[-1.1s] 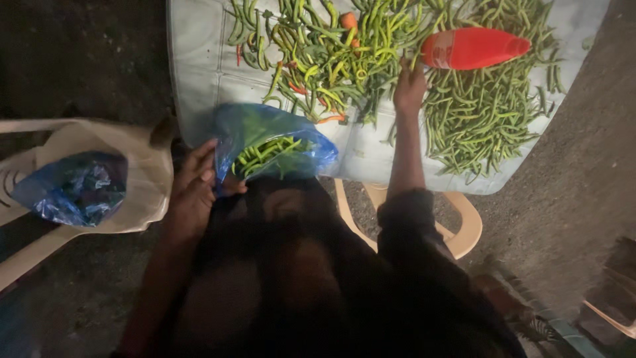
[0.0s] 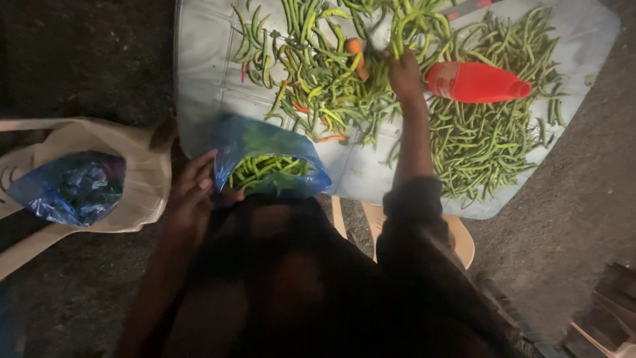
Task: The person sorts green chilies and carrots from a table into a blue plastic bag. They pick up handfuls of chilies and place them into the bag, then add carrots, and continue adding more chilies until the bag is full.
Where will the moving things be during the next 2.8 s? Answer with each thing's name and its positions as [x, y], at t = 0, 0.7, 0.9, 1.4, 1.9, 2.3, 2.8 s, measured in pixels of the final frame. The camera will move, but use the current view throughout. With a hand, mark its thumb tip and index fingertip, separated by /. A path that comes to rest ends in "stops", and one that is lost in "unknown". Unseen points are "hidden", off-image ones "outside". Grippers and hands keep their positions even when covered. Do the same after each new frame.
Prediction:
blue plastic bag of chilies: [268, 161] [281, 159] [281, 156] [274, 160] [277, 163] [272, 163] [270, 161]
handful of green chilies: [399, 46] [394, 137] [281, 149] [280, 156] hidden hidden hidden
left hand: [206, 180]/[215, 153] [220, 153]/[236, 128] [213, 152]/[228, 124] [208, 157]/[229, 127] [217, 161]/[236, 129] [210, 165]/[228, 133] [173, 154]/[176, 138]
right hand: [381, 40]/[385, 42] [363, 145]/[358, 133] [276, 166]/[274, 146] [296, 172]/[294, 151] [354, 108]/[350, 94] [412, 49]/[410, 41] outside

